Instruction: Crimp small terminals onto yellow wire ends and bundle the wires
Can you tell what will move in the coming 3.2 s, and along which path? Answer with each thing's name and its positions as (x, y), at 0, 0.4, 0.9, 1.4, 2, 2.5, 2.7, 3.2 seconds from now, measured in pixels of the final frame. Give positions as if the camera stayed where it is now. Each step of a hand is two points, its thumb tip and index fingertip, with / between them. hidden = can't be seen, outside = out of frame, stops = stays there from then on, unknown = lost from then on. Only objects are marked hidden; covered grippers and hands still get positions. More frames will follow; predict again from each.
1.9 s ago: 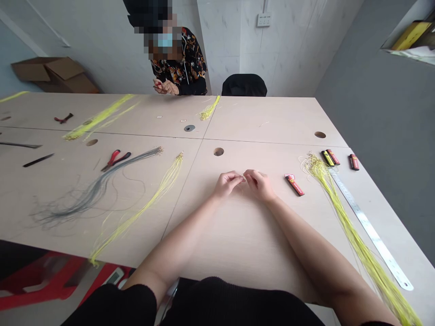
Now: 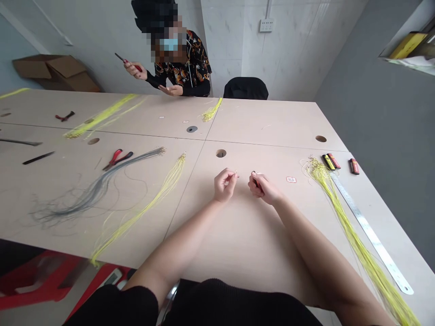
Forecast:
red lighter: (256, 180) (251, 183) (249, 187) (250, 186) (256, 179) (259, 176) (257, 180) (250, 186)
left hand: (238, 174)/(236, 182) (242, 177)/(239, 185) (244, 179)/(242, 187) (244, 179)/(242, 186) (239, 173)/(238, 182) (245, 177)/(239, 186) (243, 175)/(241, 183) (244, 178)/(246, 183)
right hand: (250, 172)/(256, 185) (245, 177)/(253, 189) (243, 184)/(252, 193) (244, 183)/(252, 192) (245, 178)/(254, 185) (247, 176)/(249, 180) (252, 174)/(256, 185) (243, 180)/(250, 192)

